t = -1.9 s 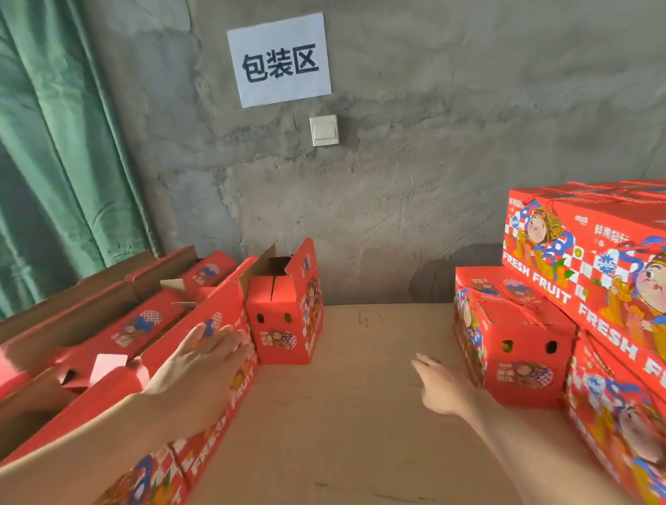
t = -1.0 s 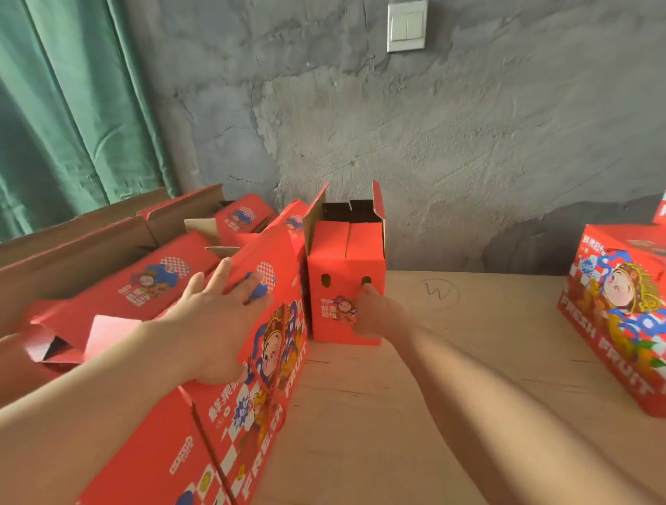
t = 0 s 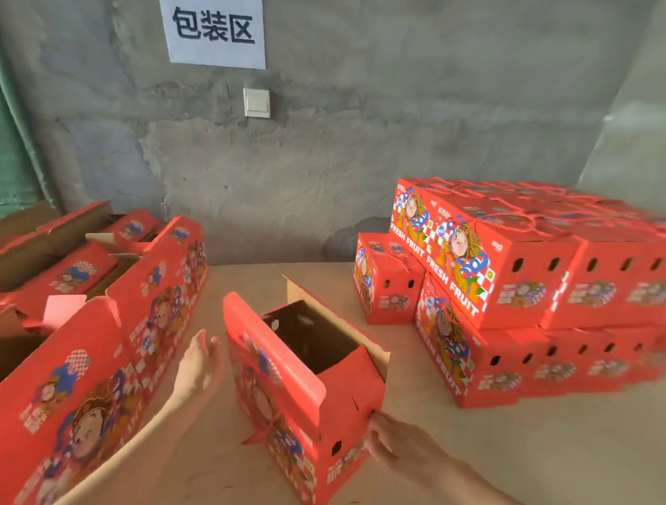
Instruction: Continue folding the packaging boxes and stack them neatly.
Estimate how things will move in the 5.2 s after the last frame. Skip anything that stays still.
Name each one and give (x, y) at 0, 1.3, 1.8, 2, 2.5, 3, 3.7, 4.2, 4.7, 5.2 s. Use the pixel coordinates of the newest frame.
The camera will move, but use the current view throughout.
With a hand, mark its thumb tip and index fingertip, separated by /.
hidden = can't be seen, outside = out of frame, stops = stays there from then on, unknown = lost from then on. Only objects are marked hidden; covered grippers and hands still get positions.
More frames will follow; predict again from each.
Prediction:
red fruit gift box: (307, 401) hidden hidden hidden outside outside outside outside outside outside

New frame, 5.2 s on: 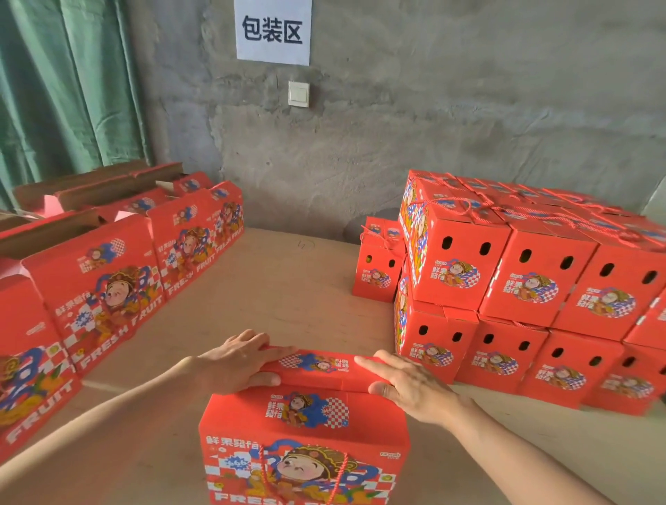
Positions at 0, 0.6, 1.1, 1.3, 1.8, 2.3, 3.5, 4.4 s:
red fruit gift box: (305, 429) (304, 424) (301, 432) (305, 433) (308, 422) (336, 429) (344, 430) (354, 375)
left hand: (281, 377)/(298, 343) (278, 360)/(292, 339) (316, 381)/(316, 347) (318, 390)/(315, 355) (312, 393)/(297, 359) (312, 363)/(293, 342) (293, 356)/(296, 364) (318, 363)/(298, 317)
right hand: (371, 388)/(355, 354) (368, 386)/(354, 361) (338, 389)/(324, 363) (356, 382)/(337, 366) (370, 391)/(369, 371) (368, 424)/(389, 410) (350, 296)/(347, 303) (360, 249)/(355, 250)

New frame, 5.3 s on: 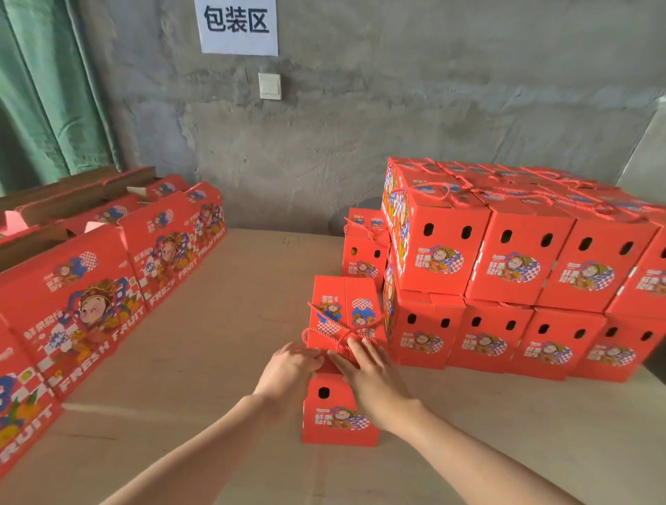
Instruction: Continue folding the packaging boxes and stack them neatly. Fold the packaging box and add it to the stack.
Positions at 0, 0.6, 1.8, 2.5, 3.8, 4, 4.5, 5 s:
red fruit gift box: (344, 356) (358, 315) (362, 296) (360, 290) stops
red fruit gift box: (21, 406) (21, 406) (21, 406) (21, 406) (21, 406) (21, 406) outside outside
left hand: (311, 389)/(321, 368) (322, 342)/(339, 305) (339, 315)/(351, 281) (402, 299)/(390, 277) outside outside outside outside
right hand: (357, 376)/(330, 341) (359, 343)/(350, 299) (390, 327)/(386, 290) (424, 329)/(408, 283) (3, 394)/(11, 377) outside outside outside

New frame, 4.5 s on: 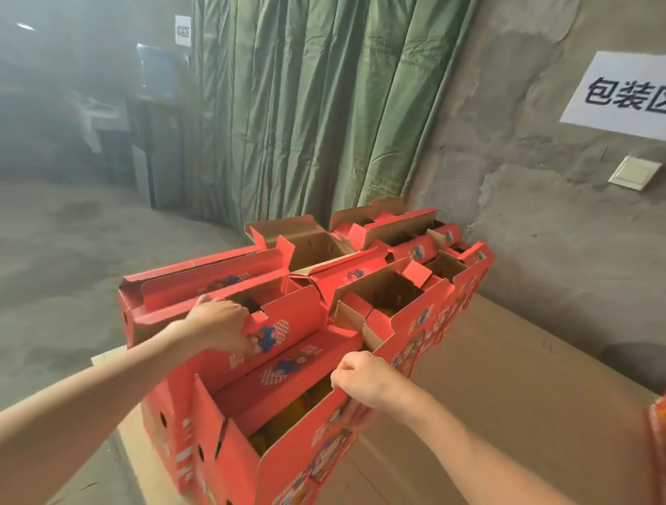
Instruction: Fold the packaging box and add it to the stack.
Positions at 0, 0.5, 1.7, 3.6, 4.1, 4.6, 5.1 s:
red fruit gift box: (291, 422) (295, 445) outside hidden hidden outside outside
red fruit gift box: (219, 354) (222, 380) outside outside stops
left hand: (260, 348)/(244, 328) (262, 394)/(278, 364) outside unknown
right hand: (334, 373)/(332, 384) (366, 415)/(368, 427) outside unknown

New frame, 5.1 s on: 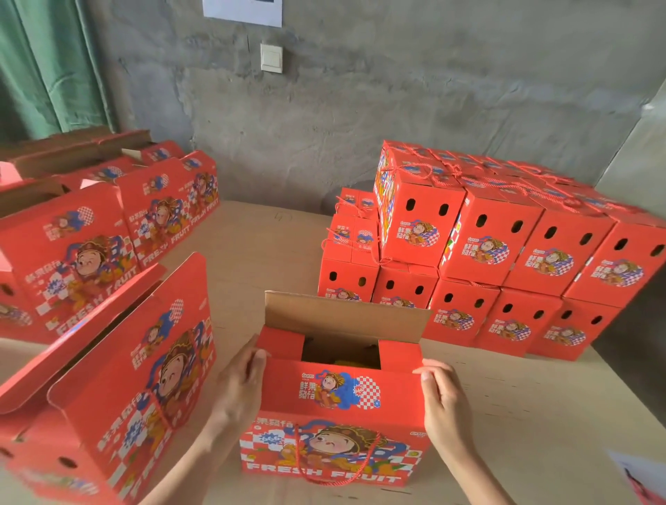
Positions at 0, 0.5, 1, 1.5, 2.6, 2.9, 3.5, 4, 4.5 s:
red fruit gift box: (337, 401) (340, 399) (342, 408) (340, 408) (356, 410) (384, 404) (403, 413) (432, 440) (400, 424)
left hand: (260, 350)/(271, 343) (269, 347)/(266, 345) (274, 355)/(247, 319) (313, 357)/(307, 318) (302, 399)/(282, 370) (304, 328)/(286, 305) (324, 385)/(337, 435) (378, 300)/(368, 323) (360, 394)/(346, 347)
right hand: (427, 375)/(415, 377) (422, 375)/(414, 372) (400, 371)/(406, 339) (405, 360)/(397, 338) (398, 373)/(403, 364) (415, 410)/(412, 391) (424, 406)/(401, 404) (375, 351)/(369, 343) (376, 296)/(365, 295)

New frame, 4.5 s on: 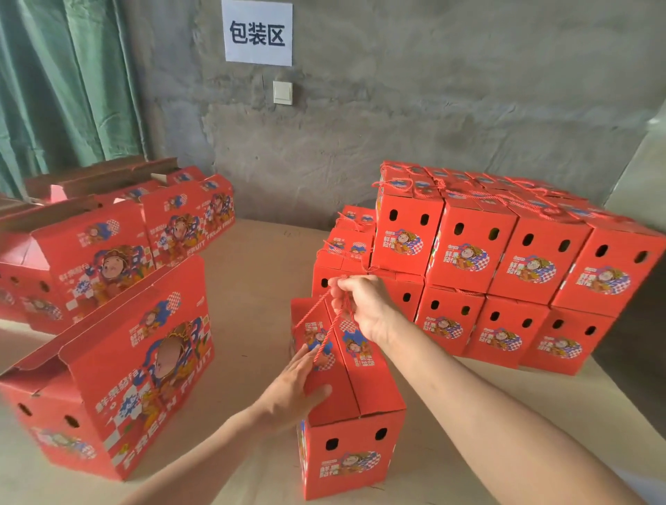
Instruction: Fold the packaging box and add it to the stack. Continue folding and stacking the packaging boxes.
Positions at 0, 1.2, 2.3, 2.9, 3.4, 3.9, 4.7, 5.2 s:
red fruit gift box: (347, 396) (323, 244) (356, 202) (360, 196) stops
red fruit gift box: (117, 370) (117, 370) hidden hidden hidden hidden (117, 366) (205, 357)
left hand: (328, 381)/(319, 339) (302, 263)/(316, 226) (343, 247)/(332, 226) (342, 246)/(338, 241) (337, 249)/(337, 242) (295, 227)/(302, 214) (139, 305)/(130, 294) (156, 299)/(135, 327)
right hand: (339, 288)/(326, 285) (316, 124)/(305, 129) (355, 204)/(342, 184) (343, 228)/(338, 207) (346, 237)/(346, 228) (327, 241)/(322, 233) (127, 314)/(164, 305) (266, 288)/(249, 295)

